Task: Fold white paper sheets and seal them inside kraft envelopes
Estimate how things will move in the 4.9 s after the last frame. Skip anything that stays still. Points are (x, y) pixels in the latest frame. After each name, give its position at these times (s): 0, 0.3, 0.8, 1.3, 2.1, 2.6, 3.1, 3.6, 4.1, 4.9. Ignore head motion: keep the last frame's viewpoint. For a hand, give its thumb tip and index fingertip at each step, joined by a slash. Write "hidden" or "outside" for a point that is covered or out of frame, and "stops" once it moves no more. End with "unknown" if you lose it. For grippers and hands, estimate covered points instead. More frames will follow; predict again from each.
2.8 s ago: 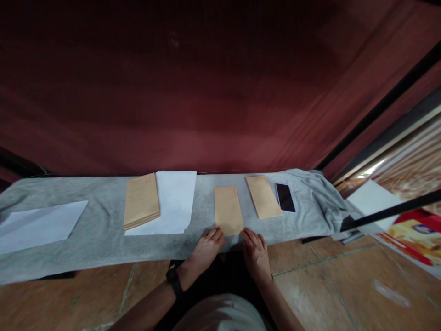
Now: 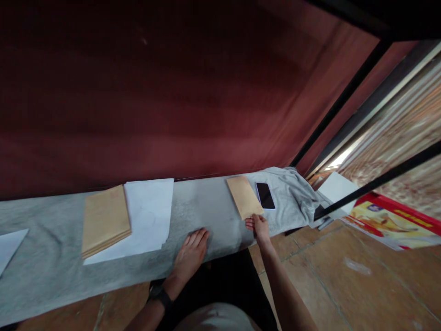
white paper sheet: (147, 214) (147, 214) (147, 214) (148, 215) (195, 223) (208, 215) stops
left hand: (202, 245)/(209, 235) (201, 244)/(205, 234) (163, 248)/(156, 237) (152, 250)/(155, 242) (217, 252)/(222, 242) (199, 248)/(204, 234) (206, 239)/(205, 224) (202, 225)/(199, 212) (194, 234)/(189, 220) (187, 254)/(195, 242)
right hand: (253, 214)/(252, 219) (251, 216)/(250, 220) (249, 218)/(248, 223) (249, 220)/(247, 225) (217, 231)/(217, 235) (227, 225)/(227, 227) (217, 225)/(218, 214) (214, 222)/(214, 210) (222, 228)/(226, 214) (227, 234)/(228, 221)

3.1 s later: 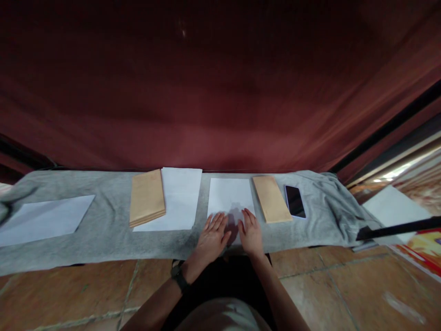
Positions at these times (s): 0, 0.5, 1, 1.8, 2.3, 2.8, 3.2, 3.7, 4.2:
left hand: (228, 233)/(228, 218) (225, 219)/(223, 205) (217, 226)/(213, 211) (209, 243)/(217, 233) (207, 227)/(209, 228) unknown
right hand: (241, 222)/(241, 211) (236, 218)/(238, 206) (245, 226)/(250, 212) (249, 233)/(251, 220) (259, 232)/(259, 221) (249, 210)/(247, 210) (251, 216)/(250, 218) (227, 213)/(225, 204) (225, 205)/(224, 197)

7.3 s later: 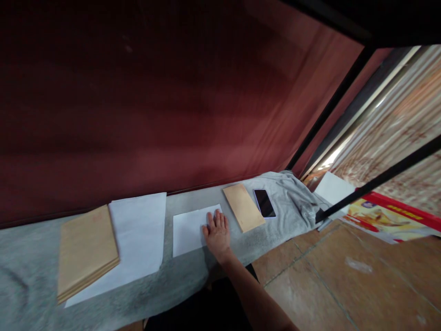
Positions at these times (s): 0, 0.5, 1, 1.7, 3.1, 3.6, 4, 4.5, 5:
right hand: (203, 227)/(210, 214) (206, 228)/(213, 215) (205, 236)/(204, 222) (210, 234)/(210, 220) (201, 223)/(200, 213) (209, 219)/(215, 208) stops

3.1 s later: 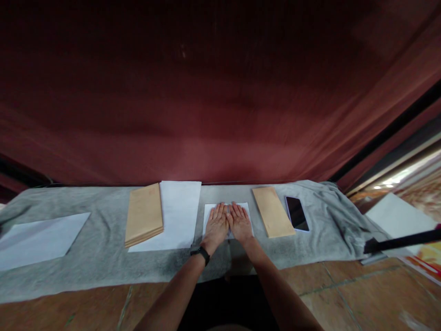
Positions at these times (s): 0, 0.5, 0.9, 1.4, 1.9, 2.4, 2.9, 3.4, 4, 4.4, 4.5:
right hand: (229, 215)/(230, 206) (237, 214)/(244, 205) (238, 215)/(246, 205) (239, 215)/(246, 205) (239, 216)/(244, 206) (227, 239)/(228, 225) (230, 238)/(236, 223) (237, 237)/(245, 223) (241, 237)/(251, 225) stops

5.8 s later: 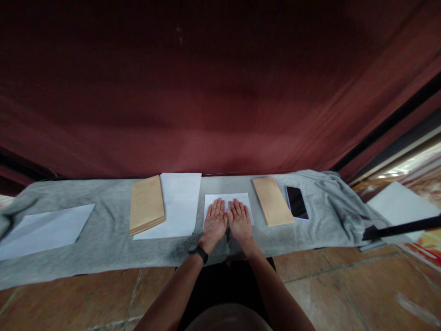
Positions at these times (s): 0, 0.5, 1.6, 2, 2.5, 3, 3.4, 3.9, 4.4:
left hand: (224, 215)/(224, 203) (222, 213)/(218, 202) (218, 214)/(209, 203) (218, 214)/(208, 204) (216, 214)/(210, 202) (227, 211)/(228, 201) (221, 207)/(218, 196) (212, 210)/(206, 199) (212, 209)/(210, 206)
right hand: (229, 213)/(231, 203) (235, 211)/(239, 201) (241, 212)/(249, 203) (243, 214)/(250, 204) (245, 213)/(250, 204) (231, 208)/(231, 200) (235, 203)/(238, 195) (238, 208)/(242, 199) (225, 230)/(227, 215)

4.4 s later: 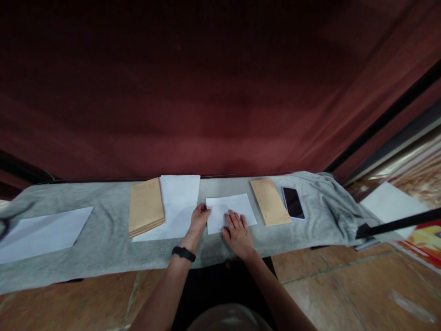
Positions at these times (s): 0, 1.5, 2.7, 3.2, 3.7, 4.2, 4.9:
left hand: (211, 210)/(209, 207) (212, 216)/(208, 201) (221, 237)/(217, 221) (221, 241)/(210, 223) (222, 242)/(213, 222) (233, 239)/(233, 221) (228, 230)/(230, 216)
right hand: (224, 230)/(226, 215) (250, 233)/(252, 222) (236, 233)/(241, 218) (242, 237)/(247, 220) (245, 237)/(249, 222) (230, 226)/(227, 216) (229, 224)/(227, 213)

